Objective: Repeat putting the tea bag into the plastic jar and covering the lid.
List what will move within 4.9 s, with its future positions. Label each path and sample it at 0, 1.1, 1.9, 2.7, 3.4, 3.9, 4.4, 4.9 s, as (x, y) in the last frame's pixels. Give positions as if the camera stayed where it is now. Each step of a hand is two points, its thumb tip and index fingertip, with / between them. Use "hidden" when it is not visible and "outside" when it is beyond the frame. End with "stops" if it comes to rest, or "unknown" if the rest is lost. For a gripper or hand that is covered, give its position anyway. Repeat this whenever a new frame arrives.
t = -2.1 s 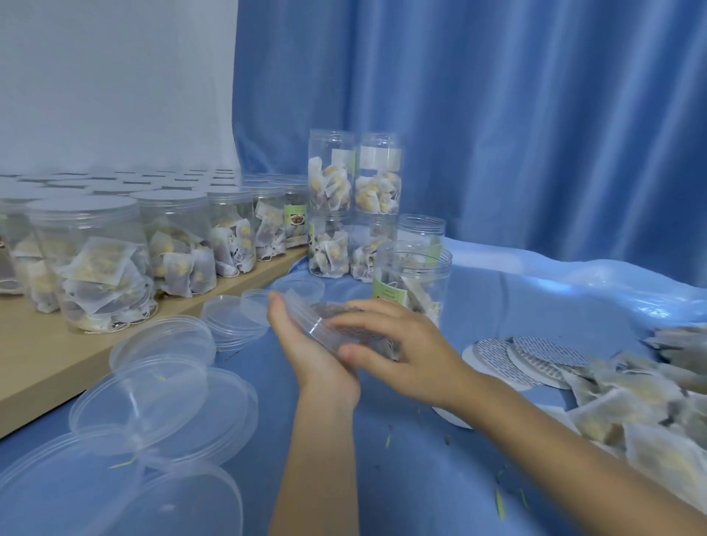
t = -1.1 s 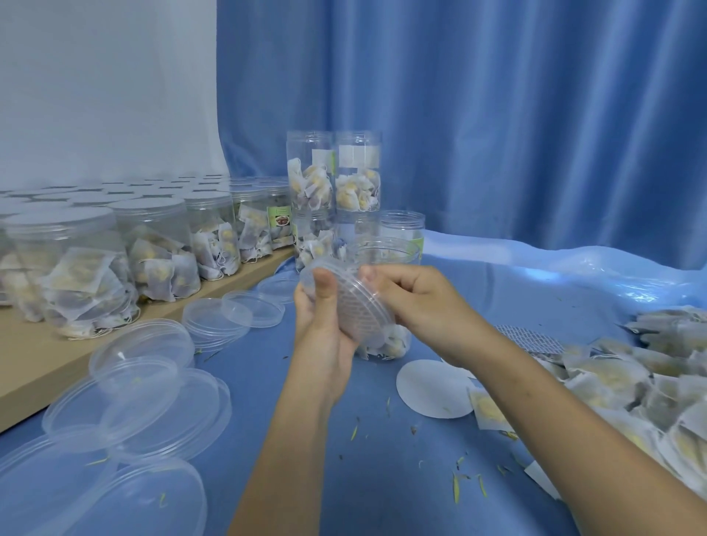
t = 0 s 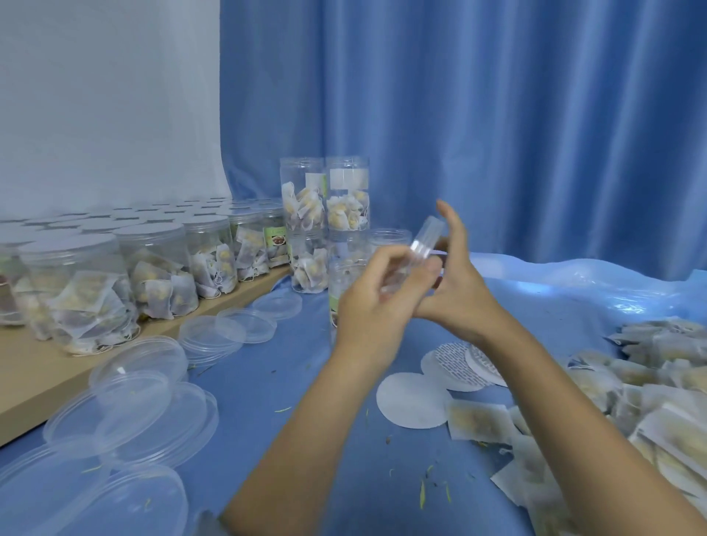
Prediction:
clear plastic jar with green label: (345, 296) (371, 307) (366, 313) (372, 316) (371, 316) (371, 313) (377, 296) (428, 273)
clear plastic lid: (415, 254) (428, 286) (413, 309) (407, 307) (412, 311) (407, 306) (400, 273) (437, 221)
round printed seal liner: (415, 254) hidden hidden (412, 307) (416, 309) (412, 304) (402, 271) (437, 217)
left hand: (437, 260)/(433, 260) (375, 349)/(353, 278) (376, 353)/(371, 278) (389, 355)/(372, 279) (383, 354)/(374, 281) (390, 350)/(369, 276) (404, 325)/(362, 261) (443, 309)/(408, 267)
right hand: (379, 305)/(418, 207) (417, 308)/(431, 240) (401, 325)/(408, 270) (412, 359)/(378, 278) (393, 336)/(393, 272) (398, 359)/(386, 263) (393, 332)/(433, 235) (412, 282)/(430, 265)

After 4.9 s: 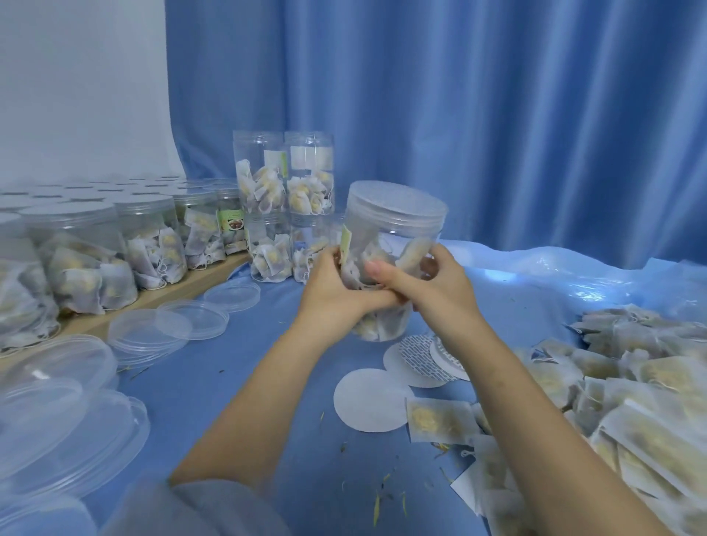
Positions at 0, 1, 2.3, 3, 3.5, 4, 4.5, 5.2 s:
clear plastic jar with green label: (387, 263) outside outside hidden hidden hidden hidden hidden
clear plastic lid: (398, 203) outside outside hidden hidden hidden hidden hidden
round printed seal liner: (398, 199) outside outside hidden hidden hidden hidden hidden
clear plastic jar with green label: (350, 243) (350, 243) (350, 243) (350, 243) (355, 250) (349, 250) (300, 303) (291, 323)
left hand: (404, 302)/(369, 255) outside outside (363, 229)/(359, 205) (362, 249)/(349, 231) (355, 233)/(333, 222) (305, 276)/(284, 254) (316, 371)/(313, 367)
right hand: (369, 273)/(392, 253) outside outside (368, 217)/(370, 207) (373, 248)/(382, 233) (350, 242)/(363, 212) (300, 291)/(321, 253) (371, 367)/(352, 335)

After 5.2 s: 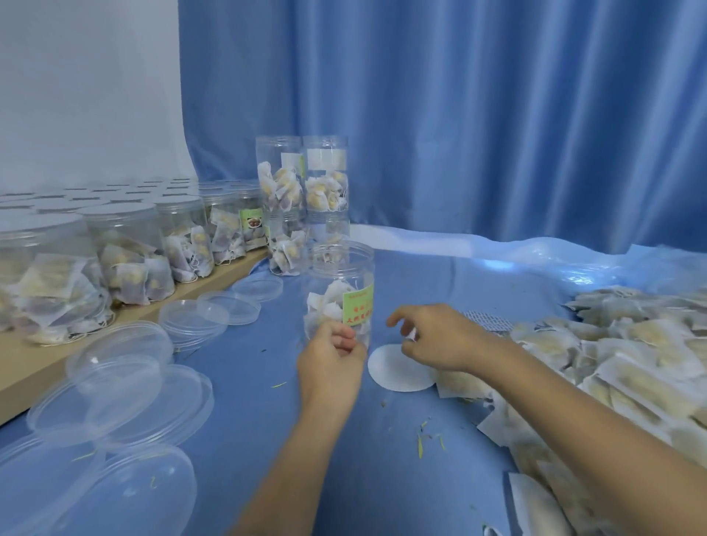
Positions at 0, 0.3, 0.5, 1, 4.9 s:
clear plastic lid: (230, 308) (230, 308) (230, 308) (230, 308) (303, 306)
round white seal liner: (400, 368) (400, 368) (400, 368) (400, 368) (305, 307)
white tea bag: (462, 385) (456, 386) (409, 369) (329, 282) hidden
left hand: (356, 343)/(356, 338) (363, 345)/(366, 338) (350, 335)/(346, 328) (332, 331)/(317, 324) (297, 298)/(296, 287)
right hand: (402, 339)/(383, 314) (446, 373)/(428, 363) (401, 363)/(377, 341) (360, 240)/(349, 244) (314, 289)/(300, 254)

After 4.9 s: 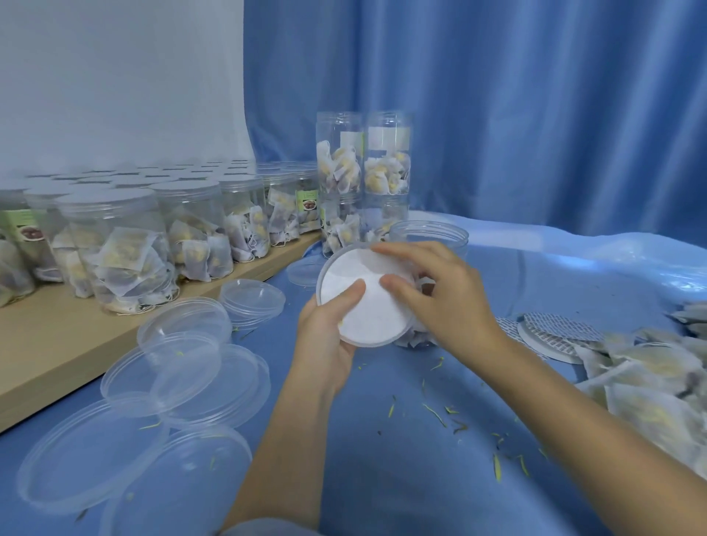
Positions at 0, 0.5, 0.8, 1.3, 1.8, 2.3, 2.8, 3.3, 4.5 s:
clear plastic jar with green label: (431, 276) (431, 276) (453, 285) (444, 259) (411, 260) (426, 266) (418, 272) (425, 272) (422, 280)
clear plastic lid: (367, 295) (441, 238) (523, 211) (510, 217) (462, 245) (479, 258) (473, 263) (477, 270) (475, 273)
round white seal liner: (367, 296) (443, 238) (522, 212) (511, 217) (465, 242) (482, 258) (478, 261) (481, 270) (480, 272)
white tea bag: hidden hidden hidden hidden (418, 269) (444, 277) (435, 280) (442, 280) (438, 288)
left hand: (362, 287)/(359, 274) (420, 224)/(407, 229) (410, 250)/(379, 220) (462, 306)/(394, 249) (422, 303)/(370, 236) (432, 308)/(402, 229) (422, 315)/(400, 231) (418, 303)/(411, 228) (439, 316)/(414, 240)
right hand: (383, 278)/(371, 239) (458, 198)/(451, 200) (553, 174)/(547, 182) (499, 207)/(505, 188) (434, 269)/(443, 210) (474, 232)/(476, 233) (476, 319)/(457, 222) (477, 248)/(469, 247) (470, 331)/(448, 226)

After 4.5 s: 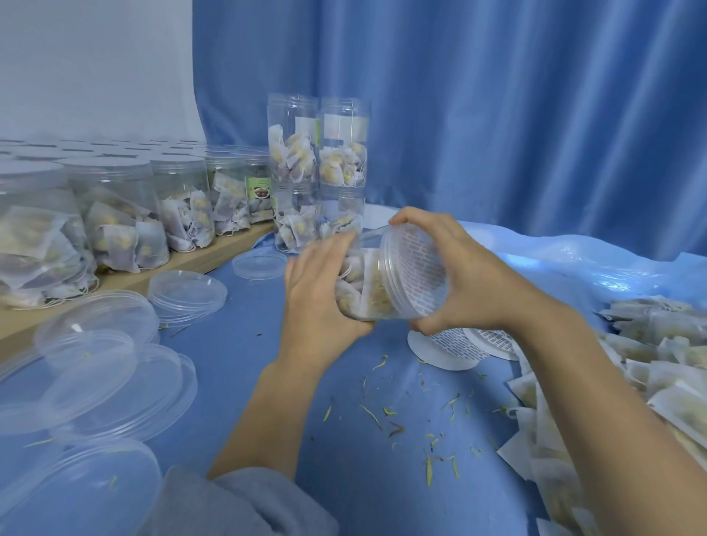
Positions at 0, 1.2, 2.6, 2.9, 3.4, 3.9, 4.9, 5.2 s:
clear plastic jar with green label: (362, 276) (395, 251) outside outside stops
clear plastic lid: (415, 271) (403, 191) outside outside stops
round white seal liner: (420, 270) (403, 185) outside outside stops
clear plastic jar with white label: (344, 144) (344, 144) (344, 144) (344, 144) (344, 144) (344, 144) (358, 134) (366, 153)
left hand: (381, 314)/(357, 234) (433, 289)/(382, 231) outside outside outside (319, 123)/(324, 118) (361, 118)/(345, 93) (370, 128)/(352, 91)
right hand: (409, 330)/(388, 221) (401, 257)/(438, 191) outside outside outside (305, 94)/(296, 104) (366, 127)/(395, 81) (368, 121)/(388, 77)

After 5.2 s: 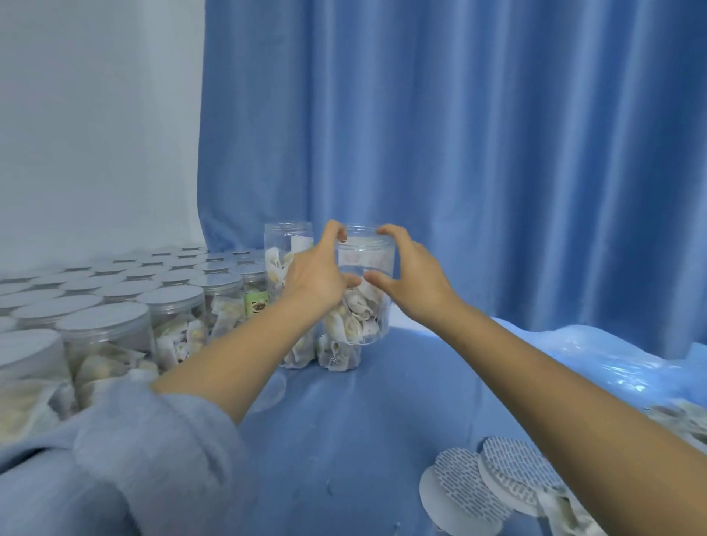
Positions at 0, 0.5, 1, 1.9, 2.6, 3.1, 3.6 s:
clear plastic jar with white label: (360, 285) (376, 421) (381, 460) stops
white tea bag: hidden hidden hidden outside (426, 382) (373, 445) (373, 445)
left hand: (362, 274)/(342, 242) (369, 422)/(352, 375) (382, 503)/(322, 405) outside (358, 475)/(348, 441) outside/(357, 512) outside/(353, 510)
right hand: (360, 271)/(375, 228) (376, 418)/(394, 371) (396, 502)/(402, 399) outside (427, 399)/(435, 393) (454, 475)/(455, 447) (471, 521)/(485, 529)

